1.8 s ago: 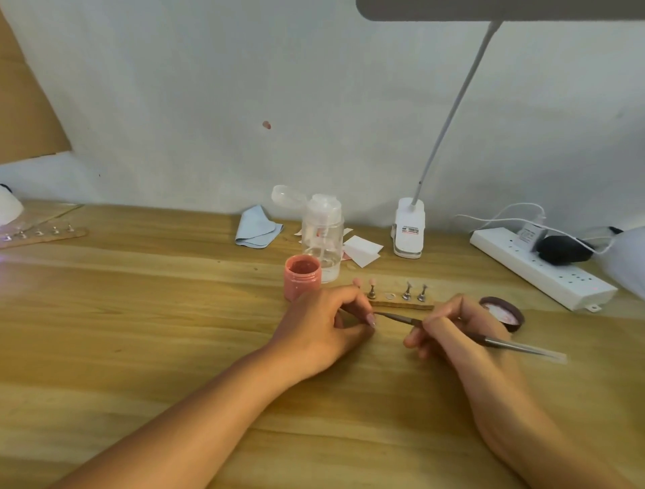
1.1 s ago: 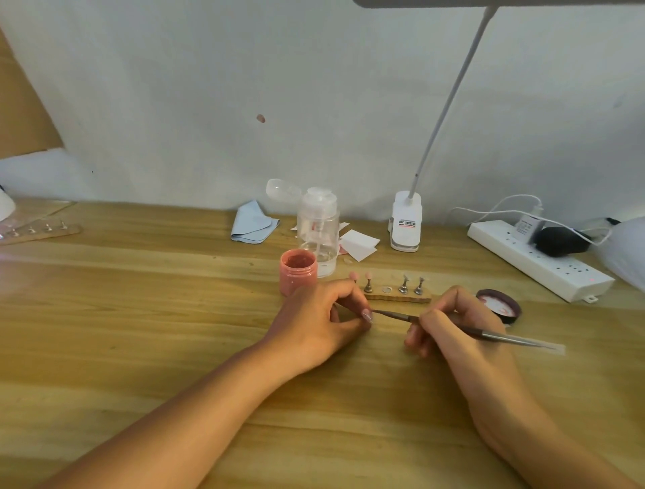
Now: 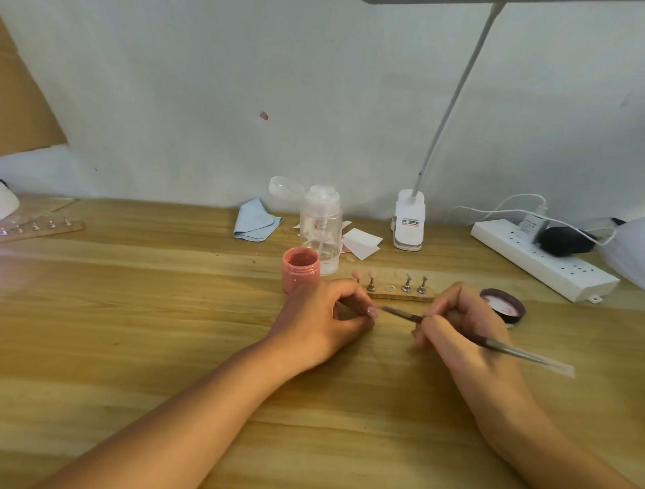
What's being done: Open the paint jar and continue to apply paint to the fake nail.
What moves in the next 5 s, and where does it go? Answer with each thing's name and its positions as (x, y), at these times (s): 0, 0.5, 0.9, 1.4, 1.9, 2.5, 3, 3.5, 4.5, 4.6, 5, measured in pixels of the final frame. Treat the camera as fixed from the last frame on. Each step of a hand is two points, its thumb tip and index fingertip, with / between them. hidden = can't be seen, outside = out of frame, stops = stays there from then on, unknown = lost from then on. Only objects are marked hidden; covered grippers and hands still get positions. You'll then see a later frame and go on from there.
thin nail art brush: (478, 340) (368, 230) (335, 226) (486, 335) (478, 336) (475, 340) (493, 332) (479, 336) stops
right hand: (411, 318)/(423, 320) (346, 234)/(350, 234) (320, 226)/(324, 244) (428, 312)/(434, 323) (421, 312)/(432, 328) (415, 321)/(429, 331) (440, 301)/(436, 312) (419, 323)/(426, 328) (421, 329)/(431, 329) (421, 330)/(432, 332) (419, 324)/(429, 329)

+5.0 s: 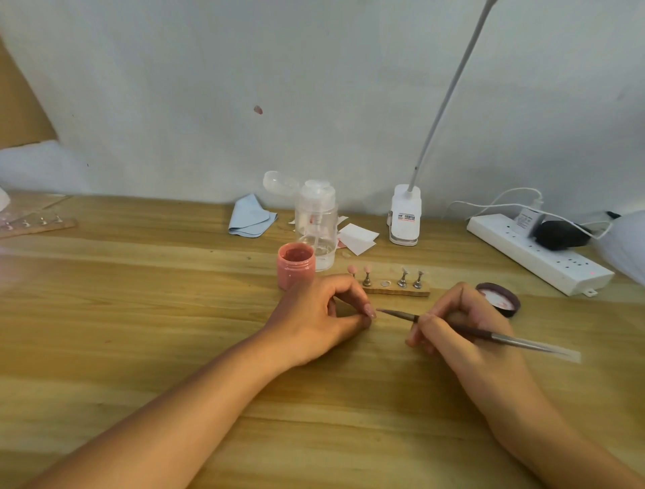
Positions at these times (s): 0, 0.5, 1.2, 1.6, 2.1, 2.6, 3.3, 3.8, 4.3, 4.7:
thin nail art brush: (478, 333) (473, 335) (478, 335) (476, 334) (475, 330) (469, 335) (492, 332) (499, 334) (458, 340) (458, 343)
fake nail on metal stand: (370, 311) (369, 313) (372, 314) (370, 313) (371, 314) (373, 314) (377, 309) (375, 307) (419, 308) (428, 313)
left hand: (370, 320)/(372, 315) (369, 320)/(372, 317) (373, 320)/(376, 317) (372, 320)/(372, 316) (374, 317)/(371, 314) (374, 320)/(372, 314) (374, 319)/(374, 315) (372, 316)/(374, 311) (395, 315)/(407, 309) (408, 314)/(395, 298)
right hand: (415, 318)/(425, 323) (410, 318)/(422, 322) (414, 319)/(426, 321) (415, 320)/(427, 325) (414, 314)/(425, 323) (407, 322)/(417, 324) (429, 317)/(440, 321) (430, 308)/(439, 312) (399, 325)/(400, 304) (401, 322)/(401, 312)

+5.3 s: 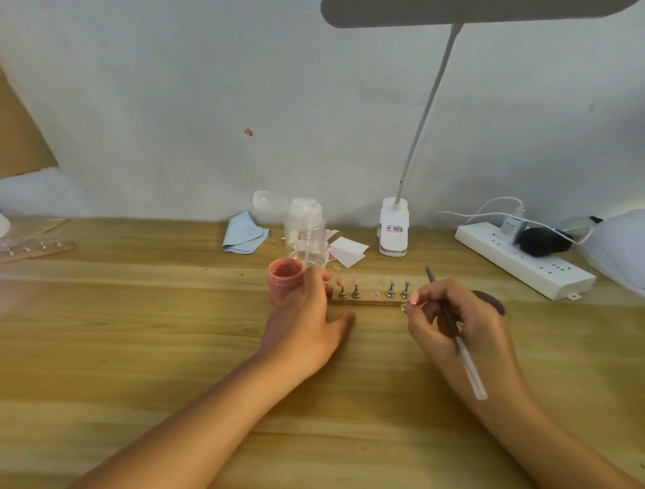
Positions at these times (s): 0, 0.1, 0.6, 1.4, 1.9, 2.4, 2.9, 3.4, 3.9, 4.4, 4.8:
thin nail art brush: (456, 335) (451, 336) (436, 343) (438, 337) (438, 342) (438, 353) (457, 348) (489, 337) (480, 348) (470, 355) (488, 347)
wooden nail holder strip: (374, 299) (381, 307) (390, 330) (388, 328) (386, 311) stops
fake nail on metal stand: (411, 300) (407, 302) (396, 322) (381, 294) stops
fake nail on metal stand: (391, 288) (391, 288) (391, 288) (414, 321) (407, 313) (395, 324) (385, 333) (374, 325) stops
left hand: (355, 309)/(333, 273) (359, 312)/(345, 282) (362, 338)/(370, 318) (352, 337)/(364, 318) (353, 316)/(355, 303) (403, 348)/(396, 322) (388, 345)/(384, 339) (374, 334)/(367, 332) (374, 337)/(373, 333) stops
right hand: (405, 311)/(410, 304) (403, 313)/(406, 307) (401, 335)/(399, 327) (416, 343)/(419, 321) (407, 327)/(411, 318) (390, 328)/(395, 322) (432, 300)/(417, 272) (430, 321)/(434, 335) (411, 332)/(417, 341) (398, 334)/(410, 337) (410, 325)/(426, 336)

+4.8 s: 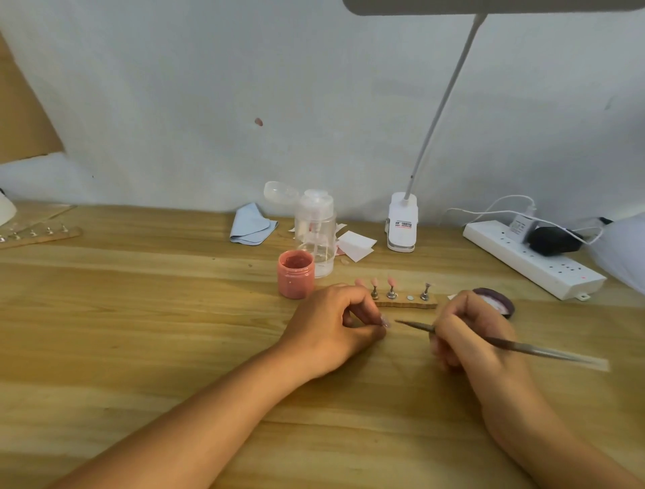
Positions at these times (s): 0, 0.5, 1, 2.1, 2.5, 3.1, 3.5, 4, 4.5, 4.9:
thin nail art brush: (502, 344) (497, 344) (493, 344) (491, 345) (494, 339) (484, 341) (499, 349) (460, 343) (469, 343) (470, 342)
fake nail on metal stand: (386, 323) (382, 317) (383, 318) (385, 321) (389, 321) (389, 320) (390, 324) (413, 320) (424, 315) (427, 312)
left hand: (384, 331)/(384, 329) (384, 330)/(381, 326) (387, 329)/(381, 327) (387, 330)/(383, 328) (388, 330)/(383, 326) (388, 330)/(384, 325) (390, 333)/(384, 331) (402, 331)/(404, 320) (410, 328)/(406, 315) (402, 325)/(408, 318)
right hand: (422, 320)/(439, 331) (421, 322)/(433, 336) (423, 327)/(432, 338) (421, 327)/(429, 338) (430, 318)/(436, 329) (423, 320)/(430, 327) (429, 332)/(436, 338) (407, 323)/(413, 309) (409, 325)/(430, 305) (409, 329)/(432, 304)

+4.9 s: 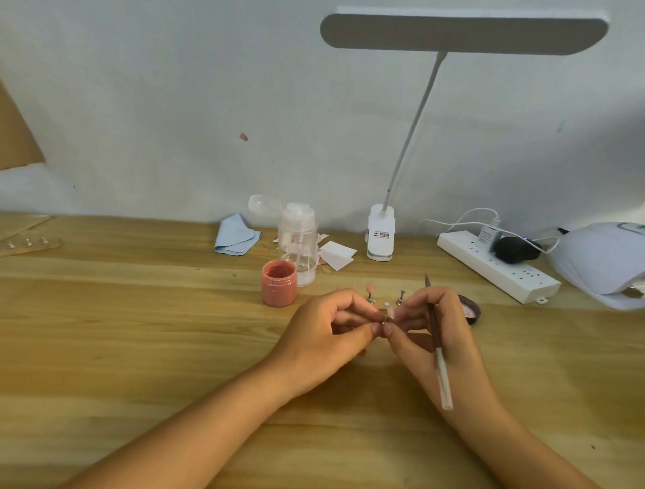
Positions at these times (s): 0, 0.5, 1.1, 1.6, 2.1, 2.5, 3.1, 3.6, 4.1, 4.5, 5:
thin nail art brush: (437, 343) (431, 344) (439, 332) (423, 333) (427, 331) (431, 329) (431, 332) (400, 344) (375, 349) (349, 246) (307, 243)
wooden nail holder strip: (379, 307) (379, 307) (374, 315) (377, 331) (377, 327) (377, 324) (371, 309) (365, 310) stops
fake nail on metal stand: (389, 315) (393, 318) (406, 312) (399, 323) (386, 307) stops
fake nail on metal stand: (401, 295) (401, 295) (401, 295) (401, 295) (401, 295) (416, 317) (408, 322) (371, 331) (339, 323) (342, 330) (333, 324)
left hand: (377, 329)/(383, 322) (374, 324)/(369, 312) (350, 328)/(352, 321) (344, 336)/(359, 318) (342, 335)/(354, 318) (345, 331)/(346, 325) (344, 310)/(340, 279) (371, 339)/(374, 323) (349, 324)/(351, 319) (345, 327)/(348, 328) (338, 328)/(338, 331)
right hand: (384, 333)/(404, 310) (385, 325)/(407, 305) (403, 323)/(422, 301) (403, 333)/(410, 312) (411, 337)/(418, 313) (412, 321)/(427, 308) (404, 325)/(422, 310) (371, 329)/(394, 319) (343, 327)/(355, 323) (317, 249)/(326, 246) (285, 255)/(299, 263)

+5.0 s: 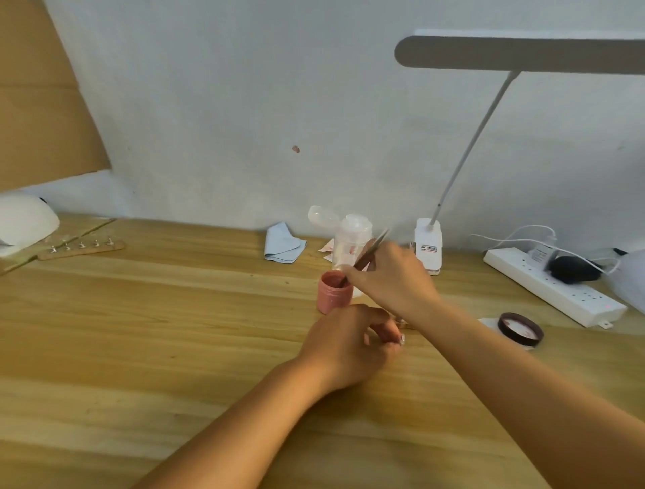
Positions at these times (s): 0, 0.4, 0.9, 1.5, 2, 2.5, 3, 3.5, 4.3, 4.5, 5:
thin nail art brush: (366, 255) (478, 315) (498, 336) (494, 337) (508, 336) (375, 263) (466, 304) (489, 358) (499, 366) (475, 305) (367, 259)
right hand: (343, 267)/(356, 275) (434, 310)/(429, 306) (438, 326)/(446, 333) (437, 330)/(442, 335) (449, 312)/(444, 315) (355, 265)/(362, 276) (431, 293)/(422, 298) (432, 343)/(436, 343) (442, 331)/(442, 316) (424, 293)/(410, 283) (340, 272)/(352, 276)

